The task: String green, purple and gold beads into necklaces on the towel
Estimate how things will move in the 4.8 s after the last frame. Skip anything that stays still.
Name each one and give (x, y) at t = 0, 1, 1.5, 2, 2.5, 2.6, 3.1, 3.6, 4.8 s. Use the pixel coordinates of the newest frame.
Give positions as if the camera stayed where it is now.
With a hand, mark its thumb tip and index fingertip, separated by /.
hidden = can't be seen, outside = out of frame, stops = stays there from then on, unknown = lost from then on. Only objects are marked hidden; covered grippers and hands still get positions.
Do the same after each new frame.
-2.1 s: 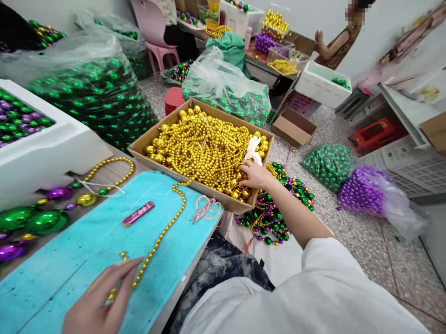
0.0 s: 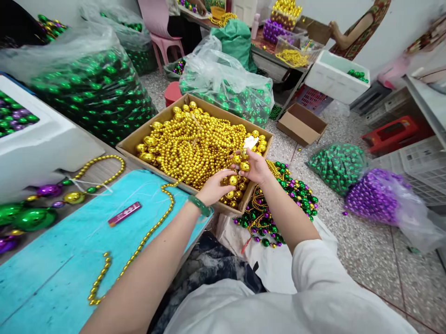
bunch of large gold beads: (240, 161) outside outside outside outside outside stops
left hand: (236, 188)/(240, 175) outside outside outside outside unknown
right hand: (246, 147)/(233, 154) outside outside outside outside outside outside outside unknown

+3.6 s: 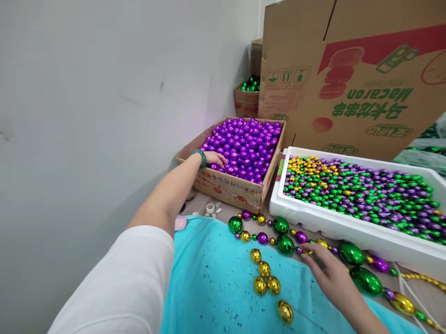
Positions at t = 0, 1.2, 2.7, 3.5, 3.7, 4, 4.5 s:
bunch of large purple beads: hidden (239, 150) (243, 263) stops
left hand: (224, 168)/(226, 165) (247, 150)/(248, 144) (211, 251)/(225, 244) outside outside outside outside
right hand: (304, 253)/(300, 247) (259, 172)/(254, 173) (231, 325)/(227, 295) outside outside outside outside

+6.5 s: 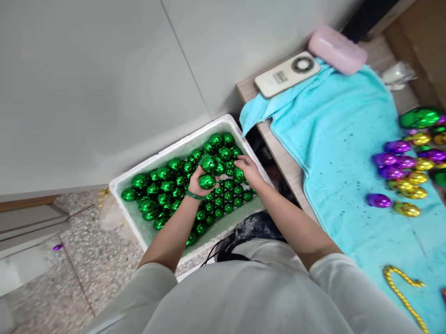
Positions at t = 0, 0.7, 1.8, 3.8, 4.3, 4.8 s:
bunch of large green beads: (213, 172) (394, 163) (378, 176) stops
left hand: (201, 162)/(216, 167) (364, 172)/(384, 156) (236, 159)/(231, 148) (155, 185)/(165, 189) (178, 221)/(174, 226) (257, 208)/(245, 195)
right hand: (236, 162)/(237, 157) (375, 176)/(380, 168) (349, 212)/(361, 202) unknown

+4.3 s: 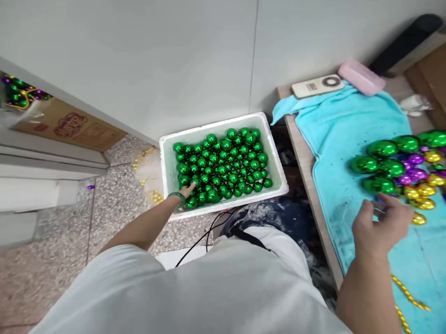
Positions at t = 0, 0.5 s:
left hand: (197, 181)/(190, 187) (267, 181)/(258, 174)
right hand: (364, 202)/(376, 191) (428, 250)/(431, 238)

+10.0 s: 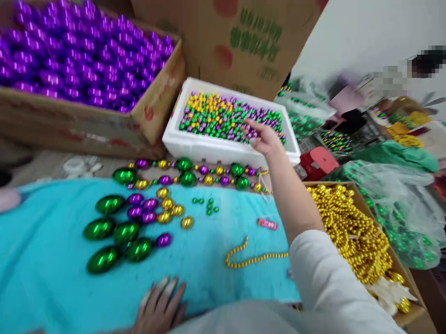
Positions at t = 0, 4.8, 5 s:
bunch of small purple beads: (251, 135) (217, 207) (217, 207)
bunch of small gold beads: hidden (184, 109) (195, 199)
right hand: (247, 127)/(243, 126) (184, 118)/(183, 119) (191, 202)/(190, 200)

